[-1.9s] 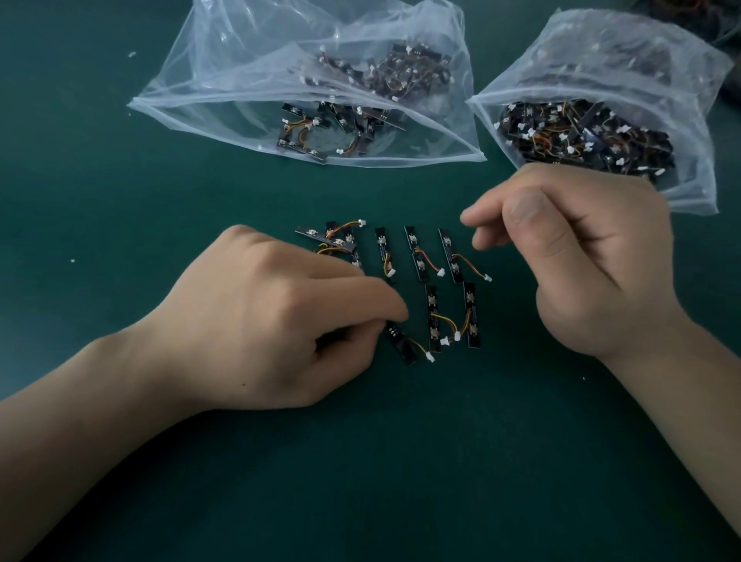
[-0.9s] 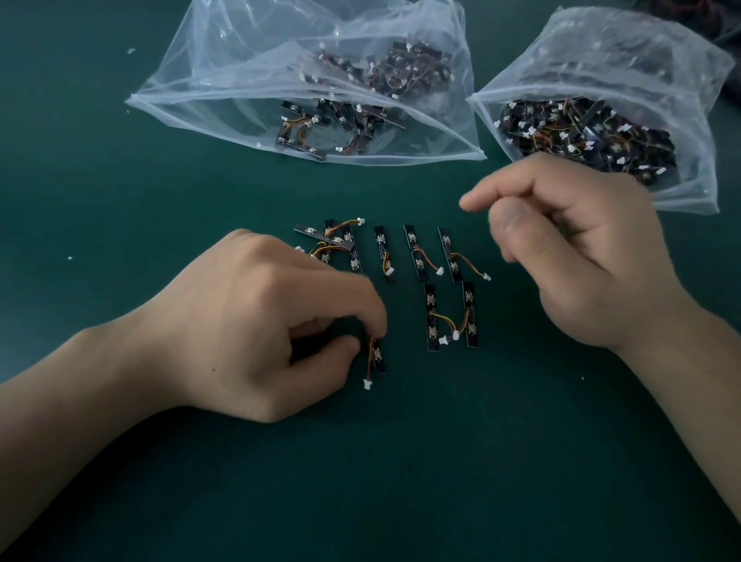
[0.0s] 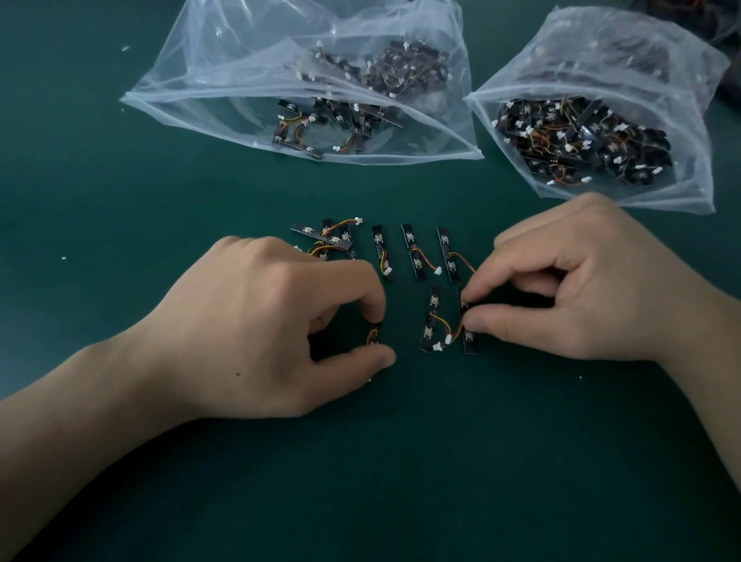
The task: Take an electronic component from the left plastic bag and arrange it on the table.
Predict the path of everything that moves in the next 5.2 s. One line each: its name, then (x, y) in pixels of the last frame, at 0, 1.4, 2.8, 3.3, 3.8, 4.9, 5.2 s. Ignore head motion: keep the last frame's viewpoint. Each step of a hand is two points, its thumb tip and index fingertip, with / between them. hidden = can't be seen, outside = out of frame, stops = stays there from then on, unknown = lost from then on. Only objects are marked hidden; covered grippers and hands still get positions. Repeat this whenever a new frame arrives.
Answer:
black circuit strip with orange wire: (375, 336) (382, 329) (390, 319) stops
black circuit strip with orange wire: hidden hidden (329, 239) (333, 282) (337, 328) (360, 341) (360, 336)
left hand: (390, 361)/(370, 330) (383, 353)/(384, 341) (292, 268)/(351, 238) unknown
right hand: (463, 324)/(469, 316) (465, 317)/(450, 309) (483, 267)/(483, 271) stops

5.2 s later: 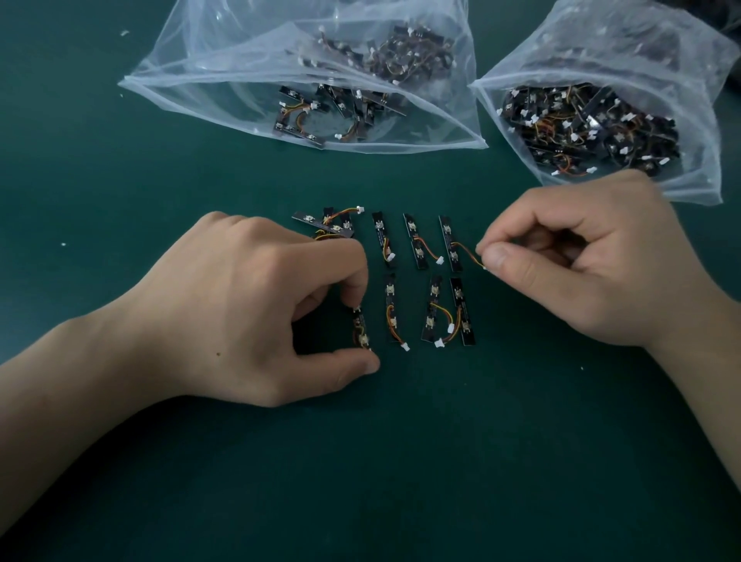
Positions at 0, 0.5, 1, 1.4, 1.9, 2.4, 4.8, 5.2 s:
black circuit strip with orange wire: (360, 326) (364, 311) stops
black circuit strip with orange wire: (322, 225) (324, 226) (326, 227) (325, 217) (348, 238) (334, 307) hidden (313, 305)
left hand: (374, 367)/(345, 309) (370, 328)/(340, 288) (303, 218)/(319, 215) (302, 219)/(309, 218) (326, 210)/(335, 221) (317, 287)/(326, 295) unknown
right hand: (484, 252)/(488, 264) (484, 252)/(486, 263) (482, 240)/(482, 255) stops

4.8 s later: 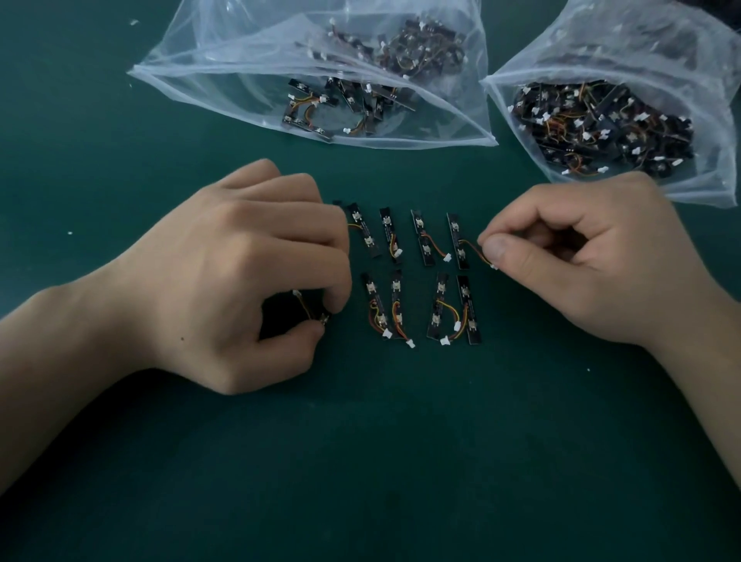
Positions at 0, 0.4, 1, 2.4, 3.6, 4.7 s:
black circuit strip with orange wire: (375, 305) (375, 305) (375, 305) (375, 305) (361, 306) (355, 301)
right hand: (489, 243)/(487, 252) (490, 241)/(487, 251) (476, 240)/(461, 227) stops

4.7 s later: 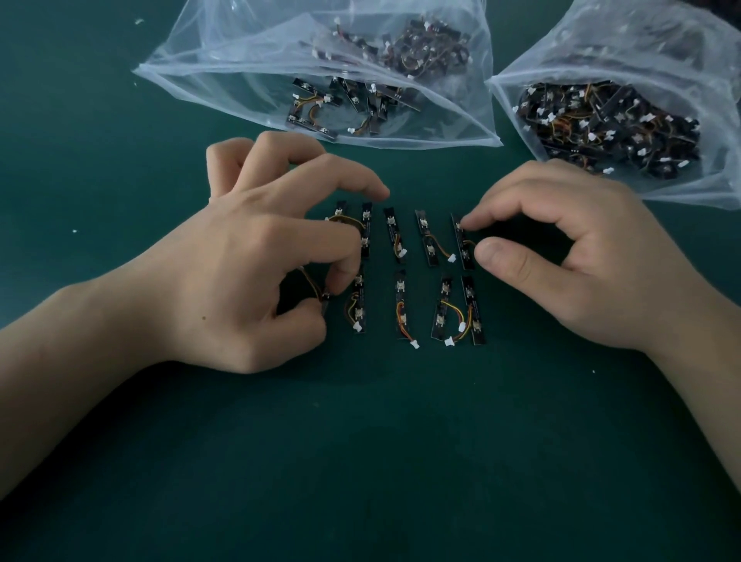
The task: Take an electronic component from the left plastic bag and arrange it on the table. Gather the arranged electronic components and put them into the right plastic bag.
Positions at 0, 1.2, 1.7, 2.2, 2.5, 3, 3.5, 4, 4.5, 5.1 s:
black circuit strip with orange wire: (442, 308) (442, 308) (442, 308) (442, 308) (442, 308) (442, 308) (442, 308) (421, 320) hidden hidden
black circuit strip with orange wire: (474, 311) (474, 311) (474, 311) (474, 311) (474, 311) (474, 311) (464, 321) (431, 318) hidden hidden
black circuit strip with orange wire: (323, 301) (323, 301) (323, 301) (323, 301) (323, 301) (323, 301) (323, 301) (327, 332) (354, 338) hidden
black circuit strip with orange wire: (463, 241) (463, 241) (463, 241) (463, 241) (463, 241) (419, 240) (418, 241) (418, 241) hidden hidden
black circuit strip with orange wire: (426, 238) (426, 238) (426, 238) (426, 238) (426, 238) (410, 240) (407, 238) (407, 238) hidden hidden
black circuit strip with orange wire: (366, 229) (366, 229) (366, 229) (366, 229) (366, 229) (391, 236) (391, 238) (391, 238) hidden hidden
black circuit strip with orange wire: (338, 220) (338, 220) (338, 220) (338, 220) (338, 220) (382, 243) (382, 241) (382, 241) hidden hidden
bunch of wired circuit strips: hidden hidden hidden hidden hidden hidden hidden hidden (399, 242) (439, 236)
left hand: (312, 308)/(328, 295) (265, 192)/(310, 184) (266, 195)/(310, 189) (266, 197)/(310, 193) (265, 201)/(300, 212) (312, 234)/(389, 235) (314, 280)/(331, 290) (338, 326)/(350, 303) (375, 334)/(416, 290) (354, 316)/(367, 286)
right hand: (479, 241)/(467, 228) (503, 229)/(487, 223) (503, 228)/(490, 221) (502, 229)/(488, 222) (514, 237)/(501, 243) (466, 235)/(421, 228) (480, 299)/(471, 313) (439, 302)/(435, 309) (439, 247)/(404, 216) (441, 249)/(418, 235)

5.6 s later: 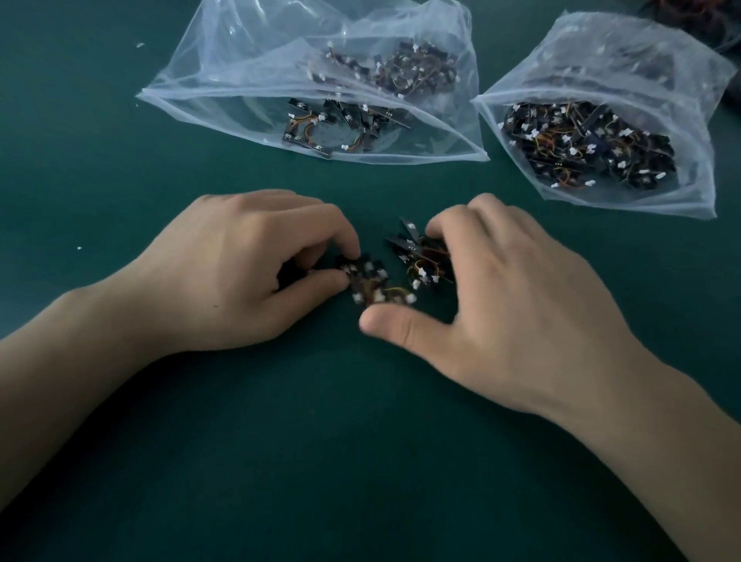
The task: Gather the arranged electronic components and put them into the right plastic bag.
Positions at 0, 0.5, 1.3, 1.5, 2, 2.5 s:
bunch of wired circuit strips: (419, 257) (389, 265) (544, 119) (564, 152) hidden hidden
left hand: (340, 278)/(354, 256) (350, 263)/(361, 256) (357, 278)/(371, 278) stops
right hand: (364, 303)/(433, 246) (387, 277)/(408, 274) (538, 121)/(564, 115) (570, 144)/(576, 124) (521, 169)/(529, 178) (564, 132)/(562, 130)

